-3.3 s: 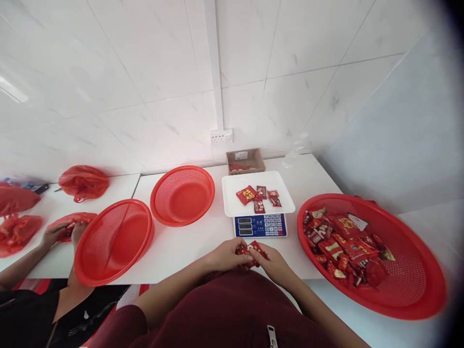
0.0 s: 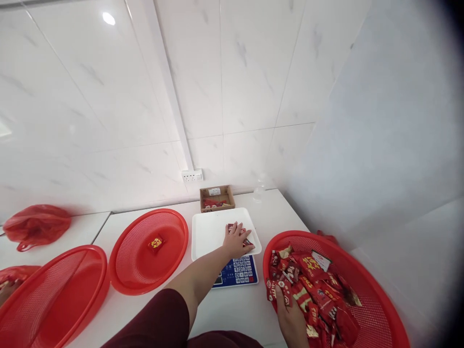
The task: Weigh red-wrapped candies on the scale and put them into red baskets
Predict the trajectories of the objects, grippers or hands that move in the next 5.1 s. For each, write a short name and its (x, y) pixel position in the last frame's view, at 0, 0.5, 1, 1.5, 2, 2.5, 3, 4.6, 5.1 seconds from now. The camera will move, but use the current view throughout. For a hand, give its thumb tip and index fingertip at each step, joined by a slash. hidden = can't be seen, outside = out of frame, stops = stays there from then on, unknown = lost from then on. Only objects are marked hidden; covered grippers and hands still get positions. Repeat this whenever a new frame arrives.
red floral-print candy packets: (278, 290) (279, 291) (279, 291) (279, 292) (276, 297) (227, 300) (211, 300) (188, 299) (192, 296)
bunch of small red candies: (240, 235) (231, 223) (174, 237) (164, 257) stops
left hand: (254, 246)/(250, 230) (235, 224)/(232, 223) (178, 237)/(177, 235) (225, 273)/(232, 255) (185, 248)/(189, 239) (227, 294)/(224, 298) (207, 299)/(210, 286) (193, 277)/(197, 280) (195, 283)/(201, 280)
right hand: (278, 285)/(276, 288) (278, 286)/(273, 288) (278, 287)/(276, 286) (276, 287)/(275, 288) (275, 291)/(273, 291) (249, 300)/(246, 317) (286, 293)/(276, 276) (310, 284)/(313, 277) (290, 261)/(292, 261)

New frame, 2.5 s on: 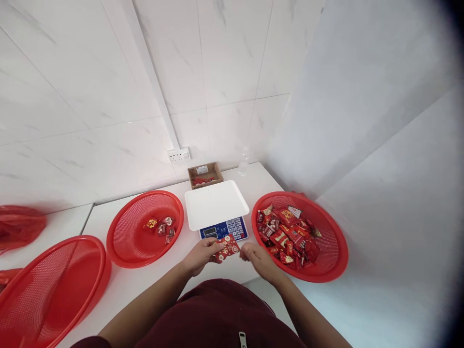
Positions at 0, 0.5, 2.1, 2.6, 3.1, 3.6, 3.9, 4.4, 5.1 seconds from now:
red floral-print candy packets: (226, 248) (214, 250) (193, 255) (196, 253) (189, 256) (183, 259) (184, 260) (187, 259) (180, 254)
red and cream snack packet: hidden hidden hidden (261, 218) (219, 207) (212, 209) (208, 212) (204, 215) (204, 215)
small orange-red candy: hidden hidden hidden hidden hidden (239, 208) (239, 208) (225, 210) (224, 211)
left hand: (226, 243)/(223, 248) (210, 249)/(211, 242) (195, 239)/(199, 240) (197, 243)/(202, 240) (192, 246)/(194, 244) (185, 250)/(185, 247) (186, 250)/(187, 248) (189, 250)/(191, 248) (181, 238)/(183, 248)
right hand: (244, 243)/(242, 257) (270, 239)/(262, 230) (288, 228)/(289, 224) (272, 214)/(274, 214) (227, 208)/(231, 200) (218, 219)/(220, 207) (213, 222)/(213, 211) (222, 215)/(225, 205) (271, 250)/(277, 246)

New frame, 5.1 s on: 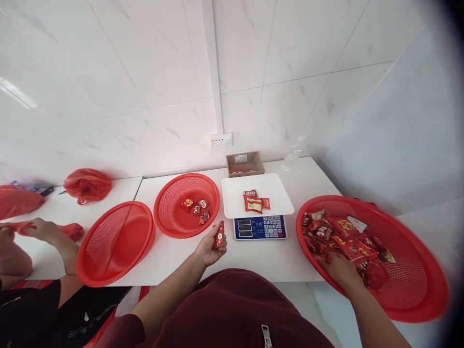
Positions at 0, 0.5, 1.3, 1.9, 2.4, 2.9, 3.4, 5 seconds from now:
red floral-print candy packets: (219, 237) (226, 237) (220, 238) (213, 240) (215, 241) (212, 244) (195, 242) hidden
small orange-red candy: hidden hidden hidden hidden hidden (309, 214) (258, 197) (258, 197)
left hand: (219, 222)/(222, 232) (229, 221)/(228, 231) (223, 231)/(223, 230) (213, 230)/(214, 229) (212, 223)/(217, 231) (207, 224)/(215, 237) (195, 229)/(200, 235) unknown
right hand: (315, 257)/(325, 256) (321, 251)/(324, 254) (268, 202)/(271, 194) (285, 210)/(288, 203) (312, 248)/(314, 243) (303, 213)/(305, 211) (293, 228)/(293, 221) (293, 233)/(293, 223)

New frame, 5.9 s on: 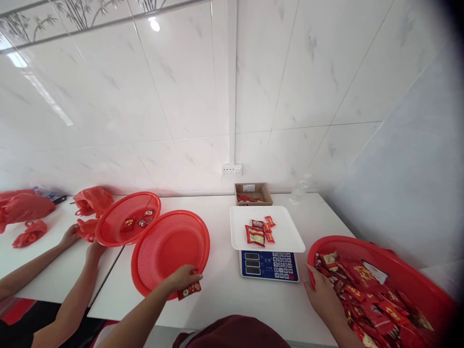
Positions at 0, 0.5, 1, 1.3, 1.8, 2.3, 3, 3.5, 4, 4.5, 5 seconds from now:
red floral-print candy packets: hidden hidden (197, 300) (202, 302) (207, 297) (208, 294) (209, 293) (220, 281) (254, 281) (293, 296) (295, 306)
red plastic basket: (162, 248) (192, 240) (200, 246) (200, 247) (200, 246) (200, 248) (201, 248) (197, 246) stops
dark red candy with white lettering: (257, 224) (257, 224) (257, 224) (257, 224) (257, 224) (255, 225) (262, 218) (203, 230) stops
red and cream snack packet: (255, 237) (255, 237) (251, 232) (240, 231) (221, 230) (208, 245) stops
right hand: (307, 277)/(305, 265) (266, 246)/(270, 236) (248, 234)/(248, 223) (260, 229)/(255, 224) (228, 217)/(231, 208) (252, 228)/(255, 219) (259, 213)/(258, 222) (253, 229)/(251, 228) (356, 301)/(354, 294) (363, 307)/(356, 294) (354, 299)/(348, 288)

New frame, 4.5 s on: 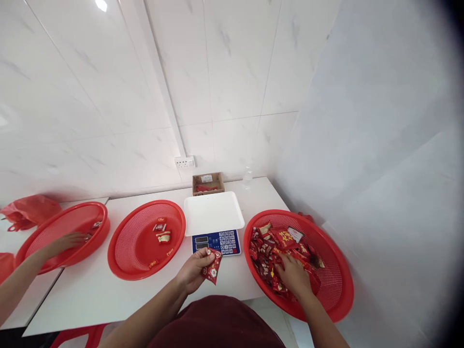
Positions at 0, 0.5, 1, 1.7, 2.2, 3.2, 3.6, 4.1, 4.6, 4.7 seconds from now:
red floral-print candy packets: (212, 265) (216, 273) (217, 278) (202, 283) (180, 279) (174, 259) (180, 256) (186, 252) stops
red and white candy: hidden hidden hidden hidden (261, 243) (205, 204) stops
left hand: (216, 254)/(214, 256) (219, 258)/(218, 262) (222, 265)/(217, 265) (208, 269)/(202, 266) (183, 267)/(183, 265) (174, 248)/(178, 249) (182, 247)/(183, 250) (187, 245)/(188, 246) stops
right hand: (280, 263)/(279, 254) (275, 258)/(274, 251) (266, 252)/(269, 249) (268, 257)/(267, 258) (257, 243)/(261, 243) (259, 263)/(265, 250) (275, 257)/(273, 253) (270, 278)/(275, 259) (285, 256)/(290, 253) (286, 254)/(290, 251)

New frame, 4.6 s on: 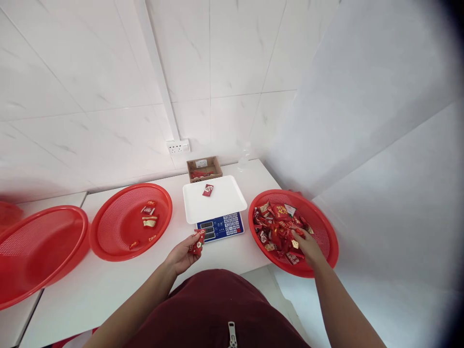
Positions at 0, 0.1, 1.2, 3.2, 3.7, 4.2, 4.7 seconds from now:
red floral-print candy packets: (198, 243) (198, 243) (194, 247) (193, 251) (195, 255) (196, 256) (196, 259)
red and white candy: hidden hidden (296, 226) (212, 199) stops
red candy with pale label: hidden hidden hidden hidden (287, 239) (300, 231) (265, 226)
left hand: (199, 234)/(199, 236) (199, 234)/(199, 235) (195, 239)/(195, 240) (195, 242)/(194, 244) (199, 243)/(198, 246) (199, 244)/(199, 246) (198, 247)/(199, 248)
right hand: (289, 230)/(291, 227) (291, 228)/(292, 225) (295, 224)/(297, 220) (269, 239)/(279, 230) (282, 237)/(286, 232) (295, 232)/(297, 224) (264, 227)/(260, 224)

